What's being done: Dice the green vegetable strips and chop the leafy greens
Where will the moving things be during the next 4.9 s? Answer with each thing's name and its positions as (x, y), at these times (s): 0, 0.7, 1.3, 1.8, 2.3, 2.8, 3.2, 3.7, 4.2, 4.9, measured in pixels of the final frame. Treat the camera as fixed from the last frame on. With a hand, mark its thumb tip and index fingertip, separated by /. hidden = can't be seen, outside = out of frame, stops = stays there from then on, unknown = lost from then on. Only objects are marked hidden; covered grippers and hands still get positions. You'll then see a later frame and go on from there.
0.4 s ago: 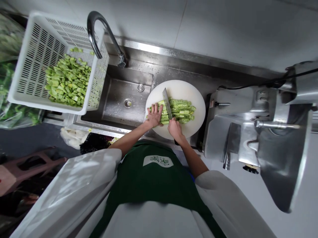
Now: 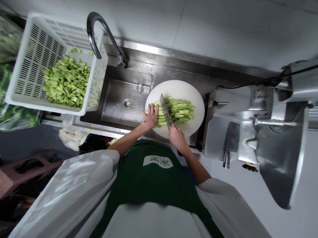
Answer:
steel cleaver: (166, 113) (162, 113) (164, 108) (162, 110) (162, 106) (154, 111) (176, 105) (202, 125) (199, 127) (203, 123)
left hand: (160, 127)/(157, 105) (158, 128)/(154, 106) (161, 125)/(157, 105) (162, 125)/(156, 107) (157, 120)/(150, 107) (155, 119)/(152, 110) (165, 130)/(161, 114) (170, 126)/(168, 118) (175, 125)/(174, 125) (158, 102)/(160, 101)
right hand: (172, 128)/(172, 128) (167, 129)/(168, 129) (169, 121)/(170, 121) (166, 125)/(167, 125) (165, 122)/(167, 122) (160, 125)/(162, 124) (176, 121)/(177, 122) (200, 138)/(200, 140) (198, 140)/(197, 142) (201, 137)/(201, 138)

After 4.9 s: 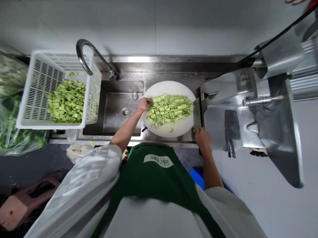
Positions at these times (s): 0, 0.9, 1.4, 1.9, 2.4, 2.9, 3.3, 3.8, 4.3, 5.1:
steel cleaver: (197, 116) (190, 127) (177, 130) (180, 130) (179, 128) (103, 108) (66, 104) (165, 119) (192, 134) (173, 125)
bunch of green vegetable strips: (169, 109) (171, 107) (171, 106) (172, 107) (170, 107) (142, 107) (142, 107) (142, 107) (173, 103) (177, 104)
left hand: (151, 104)/(152, 103) (169, 132)/(168, 117) (179, 127)/(177, 117) (182, 130)/(182, 120) (181, 128)/(179, 117) (103, 108)/(91, 100) (43, 108)/(47, 108) (98, 109)/(103, 106) (164, 116)/(161, 99) (175, 121)/(173, 113)
right hand: (198, 129)/(199, 131) (184, 135)/(187, 138) (170, 134)/(172, 136) (172, 136)/(175, 139) (169, 134)/(172, 138) (100, 123)/(107, 124) (71, 111)/(75, 111) (159, 132)/(168, 136) (187, 143)/(191, 149) (168, 132)/(169, 133)

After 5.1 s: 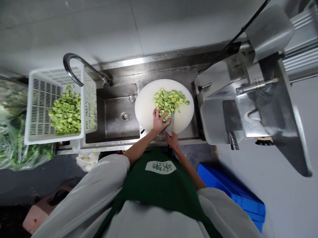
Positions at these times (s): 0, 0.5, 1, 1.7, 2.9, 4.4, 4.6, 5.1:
steel cleaver: (169, 124) (168, 124) (83, 124) (178, 107) (176, 114) hidden (44, 113) (157, 121)
bunch of green vegetable strips: (169, 102) (167, 103) (159, 102) (159, 102) (167, 102) (162, 98) stops
left hand: (170, 119)/(168, 112) (170, 119)/(167, 111) (73, 112)/(63, 108) (115, 103)/(118, 100) (176, 118)/(171, 106) (70, 108)/(60, 104) (54, 110)/(48, 109) (87, 112)/(93, 111)
right hand: (165, 132)/(166, 133) (162, 133)/(163, 134) (85, 129)/(89, 130) (180, 123)/(184, 123) (175, 125)/(178, 129) unknown

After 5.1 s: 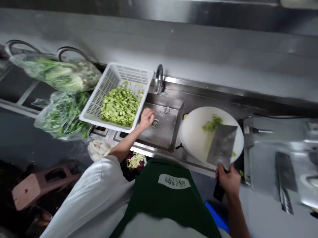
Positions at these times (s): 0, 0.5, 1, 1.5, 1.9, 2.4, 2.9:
steel cleaver: (222, 149) (263, 199) (241, 162) (229, 139) (221, 135) (166, 120) (135, 109)
bunch of green vegetable strips: (212, 124) (212, 124) (220, 127) (228, 131) (223, 129) (163, 108) (116, 101)
left hand: (150, 113)/(153, 113) (235, 155)/(236, 154) unknown
right hand: (210, 155)/(212, 162) (255, 216)/(251, 220) (240, 174)/(238, 180) (225, 149)/(225, 152) (216, 146)/(216, 149) (165, 130)/(167, 131) (144, 121)/(144, 125)

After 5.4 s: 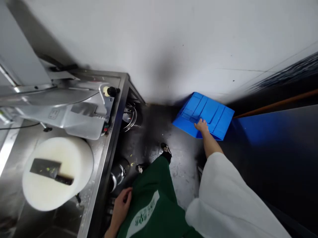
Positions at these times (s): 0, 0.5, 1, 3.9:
white perforated plastic basket: (15, 236) (15, 236) (15, 236) outside
blue plastic bin: (204, 116) (203, 129) (203, 117) (182, 124)
left hand: (132, 192)/(133, 190) (145, 183)/(143, 182) (146, 193)/(145, 194) outside
right hand: (194, 123)/(200, 120) (191, 141)/(190, 138) (199, 122)/(198, 120) outside

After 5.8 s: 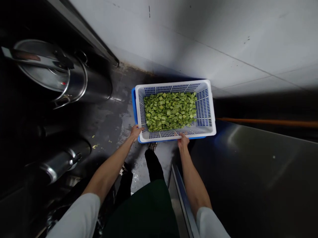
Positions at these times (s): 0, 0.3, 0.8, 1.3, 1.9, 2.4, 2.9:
white perforated plastic basket: (174, 111) (177, 122) (158, 122) (158, 123) (120, 146) (134, 115) (139, 110)
left hand: (146, 127)/(144, 126) (149, 146)/(147, 144) (161, 166)/(161, 165) unknown
right hand: (180, 132)/(183, 131) (193, 141)/(197, 140) (186, 124)/(185, 120) (184, 121)/(183, 117) (163, 136)/(159, 131) (163, 110)/(163, 108) (166, 121)/(169, 121)

